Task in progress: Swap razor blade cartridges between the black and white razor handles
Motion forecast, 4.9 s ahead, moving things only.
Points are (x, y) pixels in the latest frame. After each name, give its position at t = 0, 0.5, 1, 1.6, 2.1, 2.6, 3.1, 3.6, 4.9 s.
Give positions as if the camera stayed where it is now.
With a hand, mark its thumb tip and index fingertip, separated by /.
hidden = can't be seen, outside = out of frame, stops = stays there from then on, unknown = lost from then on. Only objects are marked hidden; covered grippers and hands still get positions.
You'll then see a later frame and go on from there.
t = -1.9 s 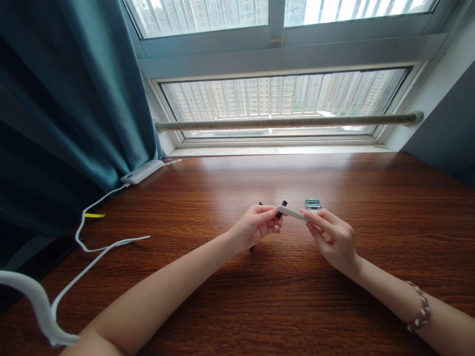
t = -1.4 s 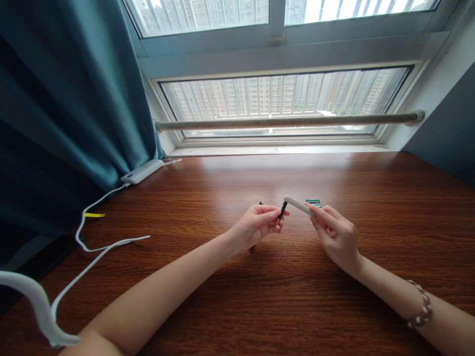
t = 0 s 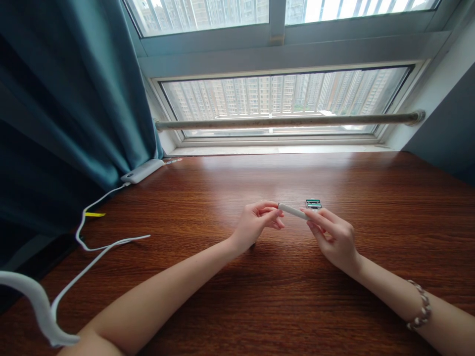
left hand: (282, 212)/(283, 209) (283, 216)/(282, 200) (282, 217)/(279, 197) (285, 222)/(284, 201) (285, 220)/(286, 203) (279, 212)/(285, 203) (278, 210)/(278, 207) (279, 209)/(280, 209) (278, 206)/(281, 203)
right hand: (311, 225)/(302, 211) (310, 225)/(301, 211) (309, 227)/(300, 213) (309, 225)/(300, 212) (312, 220)/(304, 207) (312, 219)/(304, 207) (311, 221)/(303, 209) (310, 222)/(302, 209) (311, 215)/(305, 207)

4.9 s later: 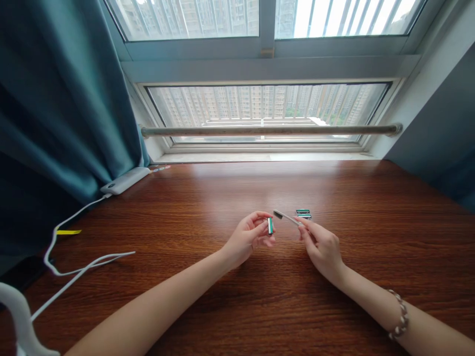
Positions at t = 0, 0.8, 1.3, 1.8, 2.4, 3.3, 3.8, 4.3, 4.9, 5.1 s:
white toothbrush with dark bristles: (299, 225) (294, 234) (307, 240) stops
black and green razor cartridge: (270, 225) (253, 204) (257, 208) (268, 216) (275, 231) (273, 235) (274, 234) (285, 219) (282, 227) (280, 230)
silver and black razor handle: (247, 244) (247, 244) (247, 244) (247, 244) (247, 244) (247, 244) (247, 244) (247, 240) (263, 235) (255, 238)
left hand: (268, 223)/(271, 219) (249, 204)/(245, 204) (255, 209)/(251, 207) (264, 217)/(261, 214) (274, 245)/(276, 238) (272, 228)/(281, 232) (270, 225)/(277, 233) (253, 229)/(246, 230) (261, 223)/(263, 223) (259, 218)/(260, 223)

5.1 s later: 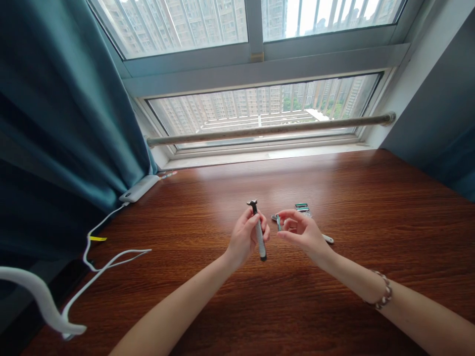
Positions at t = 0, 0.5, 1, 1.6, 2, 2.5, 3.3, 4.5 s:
black and green razor cartridge: (278, 223) (275, 228) (275, 228) (287, 214) (287, 220) stops
silver and black razor handle: (259, 231) (260, 243) (259, 243) (268, 239) (272, 251) stops
left hand: (260, 215)/(261, 219) (275, 227)/(277, 230) (275, 227)/(276, 231) (270, 225)/(284, 237) (277, 235)/(284, 248) stops
right hand: (277, 235)/(278, 219) (276, 240)/(274, 220) (275, 241)/(275, 222) (292, 219)/(283, 212) (297, 226)/(278, 217) (296, 231)/(275, 220) stops

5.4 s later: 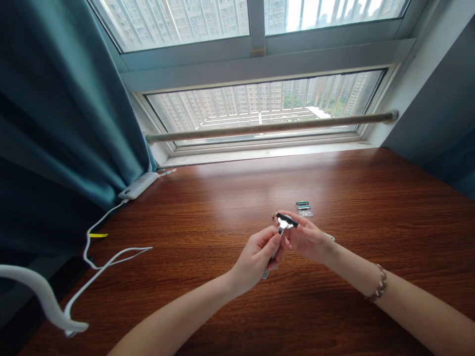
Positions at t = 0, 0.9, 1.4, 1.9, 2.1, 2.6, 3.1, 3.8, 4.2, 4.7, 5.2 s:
black and green razor cartridge: (287, 220) (287, 219) (287, 220) (286, 221) (287, 221) (287, 220) (280, 231) (285, 217) (277, 216) stops
left hand: (281, 236)/(285, 248) (281, 237)/(286, 248) (280, 236)/(286, 248) (281, 237)/(287, 248) (281, 236)/(285, 248) (280, 235)/(289, 247) (278, 234)/(278, 240) (265, 227)/(284, 241) (269, 232)/(281, 248) (270, 234)/(275, 253) (273, 235)/(279, 251)
right hand: (298, 228)/(278, 215) (297, 228)/(279, 215) (297, 228)/(279, 214) (295, 229)/(277, 215) (295, 230)/(277, 216) (296, 228)/(279, 215) (284, 247)/(276, 222) (292, 227)/(276, 211) (288, 222)/(267, 211) stops

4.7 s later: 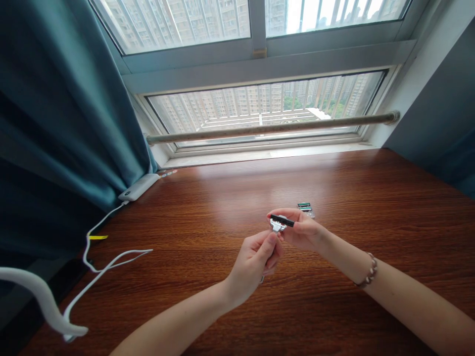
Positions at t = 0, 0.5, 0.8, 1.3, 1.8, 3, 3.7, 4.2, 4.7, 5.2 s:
right hand: (294, 226)/(271, 215) (292, 226)/(271, 214) (292, 226)/(271, 213) (292, 227)/(272, 213) (291, 230)/(272, 217) (293, 219)/(265, 219) (293, 220)/(268, 217) (292, 222)/(269, 216) (292, 225)/(269, 218) (299, 238)/(277, 221)

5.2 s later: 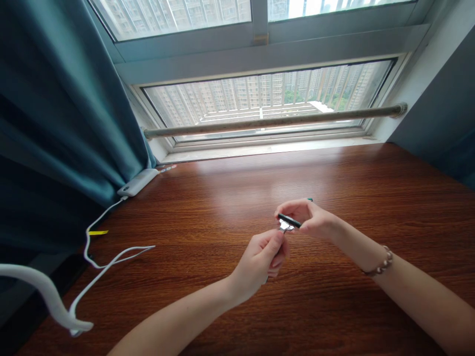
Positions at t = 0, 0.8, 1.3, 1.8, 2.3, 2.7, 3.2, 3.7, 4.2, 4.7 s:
black and green razor cartridge: (289, 221) (279, 223) (275, 231) (276, 234) (280, 219) (277, 221) (276, 231) (279, 222) (285, 212) (284, 216)
silver and black razor handle: (275, 252) (258, 242) (255, 244) (254, 240) (258, 242) (250, 231) (251, 231) (258, 237) (268, 246) (268, 245)
left hand: (282, 233)/(285, 255) (273, 228)/(275, 231) (270, 226)/(268, 233) (270, 227)/(267, 235) (274, 227)/(276, 234) (266, 221)/(270, 222) (266, 222)/(273, 220) (254, 215)/(268, 219) (270, 227)/(278, 248) (273, 227)/(278, 246)
right hand: (303, 235)/(280, 217) (291, 235)/(270, 212) (282, 250)/(268, 218) (279, 244)/(267, 219) (283, 232)/(283, 207) (288, 231)/(284, 218) (279, 246)/(265, 221) (291, 228)/(268, 220) (294, 220)/(276, 206) (293, 227)/(274, 208)

